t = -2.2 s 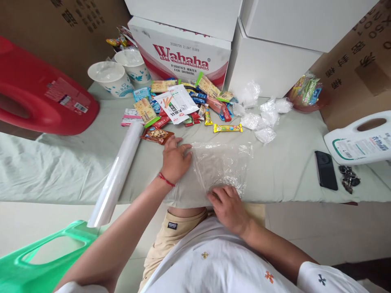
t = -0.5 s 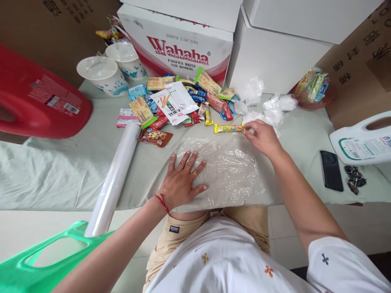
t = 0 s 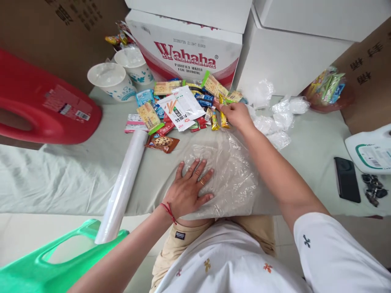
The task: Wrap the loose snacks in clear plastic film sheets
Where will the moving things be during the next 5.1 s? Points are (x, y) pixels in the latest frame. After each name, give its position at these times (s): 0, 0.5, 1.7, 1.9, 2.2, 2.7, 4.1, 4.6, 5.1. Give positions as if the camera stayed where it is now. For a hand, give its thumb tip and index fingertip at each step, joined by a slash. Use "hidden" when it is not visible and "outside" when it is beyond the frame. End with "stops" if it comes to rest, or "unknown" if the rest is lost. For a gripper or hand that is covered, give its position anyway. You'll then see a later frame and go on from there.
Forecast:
clear plastic film sheet: (223, 174) (223, 174) (223, 174) (223, 174) (223, 174) (223, 174) (223, 174) (222, 184) (221, 201)
long yellow snack bar: (223, 114) (222, 114) (221, 175) (219, 177) (216, 169) stops
yellow snack bar: (214, 120) (226, 128) (228, 168) (226, 170) (228, 154) (213, 174) (224, 175) stops
left hand: (212, 194)/(214, 171) (212, 194)/(214, 171) (214, 194)/(200, 159) (211, 190)/(201, 159) (211, 184)/(201, 158) (212, 186)/(201, 159) (208, 182)/(199, 159) (197, 180)/(193, 157) (194, 179)/(174, 152)
right hand: (221, 105)/(225, 114) (218, 124)/(220, 117) (234, 175)/(229, 169) (233, 177)/(228, 170) (227, 165)/(228, 153) (223, 175)/(212, 167) (228, 157)/(223, 152) (213, 146)/(212, 146) (219, 183)/(213, 179)

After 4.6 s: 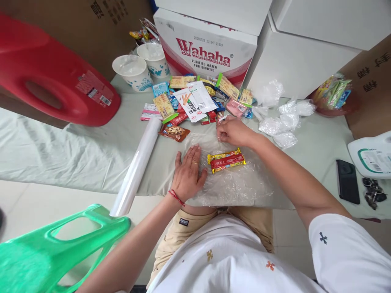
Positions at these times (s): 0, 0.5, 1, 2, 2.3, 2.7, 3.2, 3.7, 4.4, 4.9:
clear plastic film sheet: (230, 171) (229, 183) (231, 181) (240, 178) (234, 170) (217, 168) (239, 165) (246, 162) (244, 163) (223, 171)
long yellow snack bar: (224, 155) (224, 155) (224, 155) (230, 155) (225, 158) (217, 159) (232, 155) (234, 154) (231, 156) (219, 163)
red snack bar: (227, 161) (227, 161) (227, 161) (230, 159) (226, 164) (219, 164) (233, 161) (234, 160) (233, 161) (219, 169)
left hand: (204, 169)/(202, 147) (201, 168)/(186, 141) (171, 168)/(175, 170) (216, 173)/(225, 172) (221, 173)/(223, 172) (187, 179)/(198, 175) (220, 166)/(223, 156) (220, 167)/(223, 157) (221, 168)/(226, 159) (210, 164)/(210, 153)
right hand: (220, 139)/(220, 139) (225, 172)/(219, 169) (233, 174)/(225, 177) (248, 195)/(241, 195) (229, 149)/(226, 152) (226, 151)/(224, 154) (252, 150)/(249, 143) (258, 137)/(259, 134) (251, 144)/(258, 147) (221, 169)/(218, 162)

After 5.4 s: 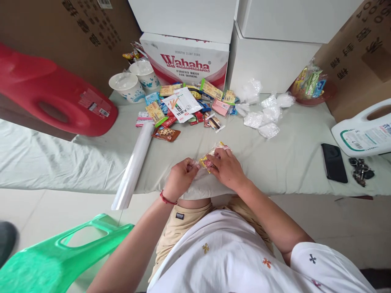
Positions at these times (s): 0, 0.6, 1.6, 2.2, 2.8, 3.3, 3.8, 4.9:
clear plastic film sheet: (209, 160) (217, 150) (212, 152) (210, 163) (212, 162) (212, 163) (218, 165) hidden
long yellow snack bar: (208, 157) hidden hidden (212, 160) (216, 159) (216, 163) (223, 163) hidden
red snack bar: (210, 163) (224, 150) (212, 152) hidden hidden hidden (218, 166) hidden
left hand: (201, 165)/(196, 169) (215, 161)/(217, 152) (204, 150)/(210, 146) (213, 150)/(208, 144) (191, 143)/(203, 139) (213, 150)/(207, 148) (219, 149)/(215, 150) (187, 167)/(188, 166)
right hand: (209, 167)/(206, 156) (219, 170)/(217, 148) (218, 157)/(212, 147) (212, 163)/(211, 163) (215, 161)/(215, 166) (213, 168)/(214, 162) (225, 172)/(222, 167) (322, 77)/(313, 82)

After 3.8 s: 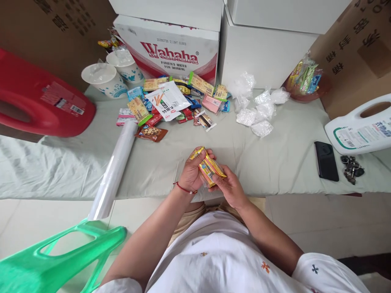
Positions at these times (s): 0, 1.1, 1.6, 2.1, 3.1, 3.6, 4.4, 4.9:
folded clear plastic film sheet: (262, 129) (262, 129) (262, 129) (262, 129) (202, 166) (209, 170) (213, 165) (205, 169)
crumpled clear plastic film: (242, 85) (242, 85) (251, 74) (249, 82) (244, 99) stops
left hand: (207, 151)/(205, 152) (175, 170)/(176, 168) (177, 172)/(180, 172) (184, 171)/(185, 168) (190, 169)/(181, 158) (196, 161)/(192, 168) (212, 170)/(205, 171) (190, 159)/(192, 166)
right hand: (214, 175)/(212, 169) (317, 72)/(308, 77) (264, 82)/(263, 83) unknown

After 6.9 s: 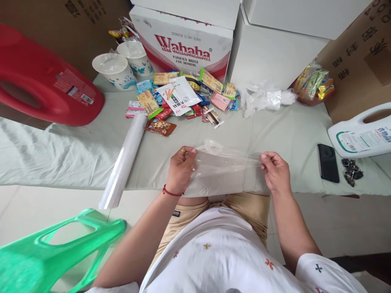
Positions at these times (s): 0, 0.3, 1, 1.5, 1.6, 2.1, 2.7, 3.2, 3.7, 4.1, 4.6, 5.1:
folded clear plastic film sheet: (226, 167) (229, 167) (218, 158) (223, 159) (224, 154) (217, 158) (217, 158) (217, 158) (217, 158) (217, 159) (219, 163) (225, 164)
brown and white snack packet: (214, 117) (214, 117) (214, 117) (214, 117) (214, 117) (211, 116) (220, 99) (216, 151) stops
pink snack packet: (220, 101) (220, 101) (220, 101) (220, 101) (220, 101) (220, 101) (218, 103) (215, 156) (214, 157) (218, 157) stops
left hand: (200, 150)/(196, 154) (203, 152)/(207, 157) (188, 154)/(180, 142) (204, 153)/(206, 143) (202, 152)/(205, 140) (206, 158)/(201, 138) (205, 158)/(201, 138) (203, 157)/(201, 138) (202, 157)/(200, 138) (198, 146)/(180, 124) (185, 168)/(189, 172) (213, 172)/(219, 162)
right hand: (260, 155)/(262, 157) (253, 158)/(257, 139) (240, 132)/(243, 136) (236, 148)/(232, 138) (219, 177)/(209, 167) (209, 123)/(215, 115) (219, 104)/(223, 98) (219, 162)/(210, 147) (218, 158)/(209, 143) (218, 135)/(214, 129) (233, 147)/(230, 152) (236, 158)/(231, 157)

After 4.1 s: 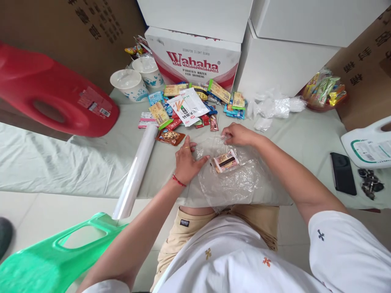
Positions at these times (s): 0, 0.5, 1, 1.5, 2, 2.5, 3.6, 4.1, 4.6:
folded clear plastic film sheet: (226, 169) (228, 176) (234, 175) (236, 174) (216, 164) (213, 163) (243, 160) stops
left hand: (206, 155)/(189, 134) (194, 178)/(198, 182) (221, 182)/(227, 172) (213, 177)/(223, 158) (214, 177)/(205, 150) (181, 158)/(179, 154) (223, 164)/(224, 152) stops
right hand: (226, 144)/(222, 138) (242, 157)/(239, 162) (245, 168)/(239, 167) (247, 185)/(242, 185) (223, 149)/(221, 152) (224, 150)/(223, 153) (262, 154)/(257, 155) (256, 162)/(252, 161) (268, 157)/(265, 151)

